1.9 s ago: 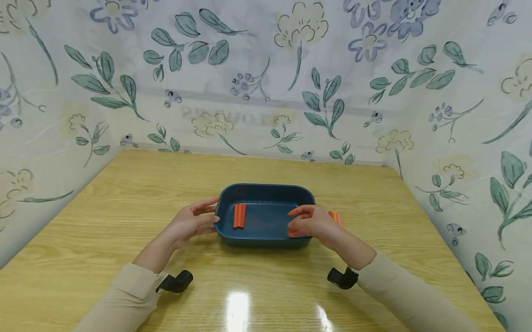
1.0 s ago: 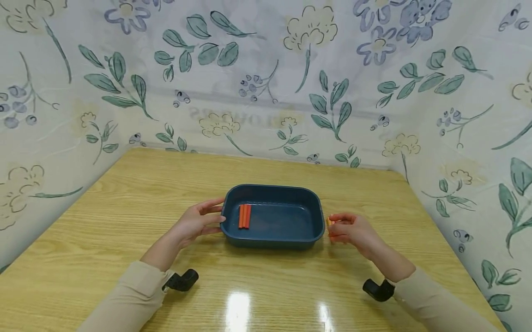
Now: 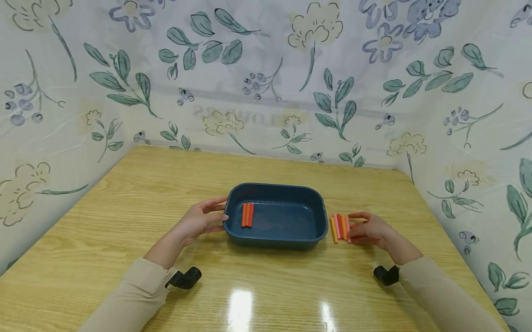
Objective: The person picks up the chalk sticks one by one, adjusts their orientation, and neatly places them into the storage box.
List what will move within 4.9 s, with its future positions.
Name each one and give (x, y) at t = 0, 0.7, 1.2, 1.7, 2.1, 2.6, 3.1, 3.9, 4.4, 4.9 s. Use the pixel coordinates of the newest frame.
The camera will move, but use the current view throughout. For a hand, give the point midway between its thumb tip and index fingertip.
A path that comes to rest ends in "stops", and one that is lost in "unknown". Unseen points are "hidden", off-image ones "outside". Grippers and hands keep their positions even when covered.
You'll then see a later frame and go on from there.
bright pink chalk stick: (348, 229) (352, 228) (346, 219) (340, 210) (334, 205) (321, 199) (300, 194) (269, 192) (259, 200) (256, 209)
right hand: (333, 223) (334, 219) (331, 210) (326, 202) (320, 196) (307, 192) (286, 187) (256, 187) (244, 197) (242, 207)

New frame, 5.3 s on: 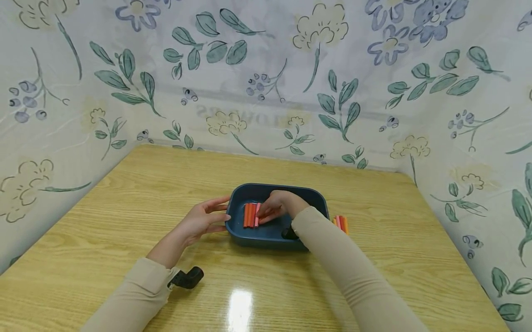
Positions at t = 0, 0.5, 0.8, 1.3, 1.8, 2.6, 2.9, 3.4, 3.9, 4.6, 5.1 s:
yellow-orange chalk stick: (346, 224) (346, 224) (346, 224) (346, 224) (346, 224) (346, 224) (346, 224) (346, 224) (356, 227) (357, 225) (355, 218)
right hand: (246, 211) (247, 207) (247, 200) (252, 208) (271, 219) (310, 233) (327, 231) (336, 223) (332, 225) (333, 219) (332, 211)

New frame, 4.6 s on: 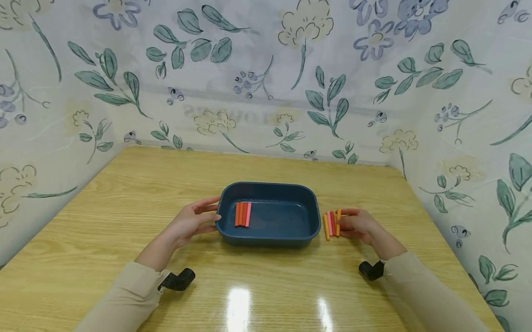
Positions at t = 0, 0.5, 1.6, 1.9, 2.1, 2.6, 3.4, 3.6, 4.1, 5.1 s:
yellow-orange chalk stick: (338, 222) (336, 216) (312, 198) (300, 192) (292, 190) (274, 186) (255, 204) (256, 209) (252, 214) (252, 215)
right hand: (323, 215) (322, 207) (299, 192) (287, 187) (279, 185) (260, 183) (241, 201) (242, 206) (242, 209) (255, 201)

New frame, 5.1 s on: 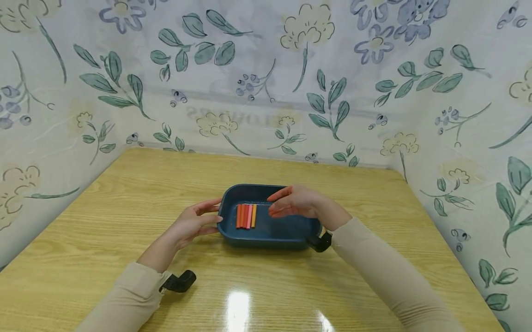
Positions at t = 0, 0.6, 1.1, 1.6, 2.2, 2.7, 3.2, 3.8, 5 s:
red chalk stick: (333, 222) (333, 222) (333, 222) (333, 222) (334, 225) (337, 221) (334, 212) (320, 198) (274, 190)
right hand: (257, 202) (288, 216) (305, 220) (321, 219) (319, 221) (322, 215) (319, 205) (306, 193) (260, 186)

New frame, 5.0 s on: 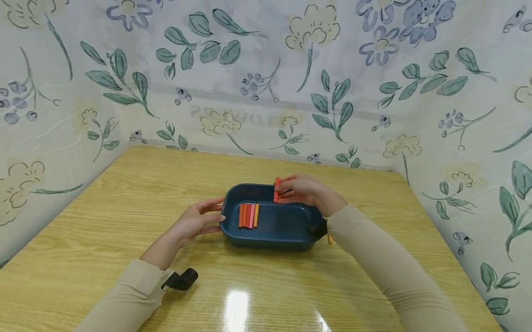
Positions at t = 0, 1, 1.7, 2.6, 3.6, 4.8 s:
red chalk stick: (277, 190) (264, 211) (261, 215) stops
right hand: (263, 185) (250, 210) (250, 204) (265, 209) (318, 229) (320, 222)

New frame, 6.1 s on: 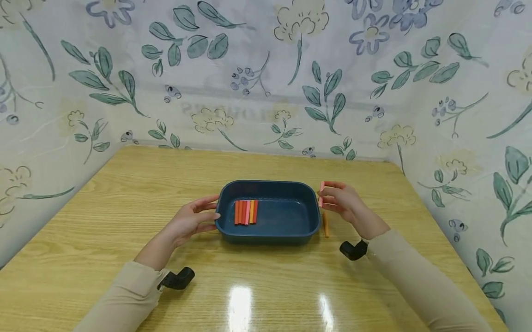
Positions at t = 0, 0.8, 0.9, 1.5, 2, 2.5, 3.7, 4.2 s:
pale pink chalk stick: (321, 195) (294, 188) (289, 186) (272, 190) (263, 205) (259, 211) stops
right hand: (307, 187) (279, 180) (276, 179) (258, 187) (247, 203) (248, 204) (275, 208) (305, 211)

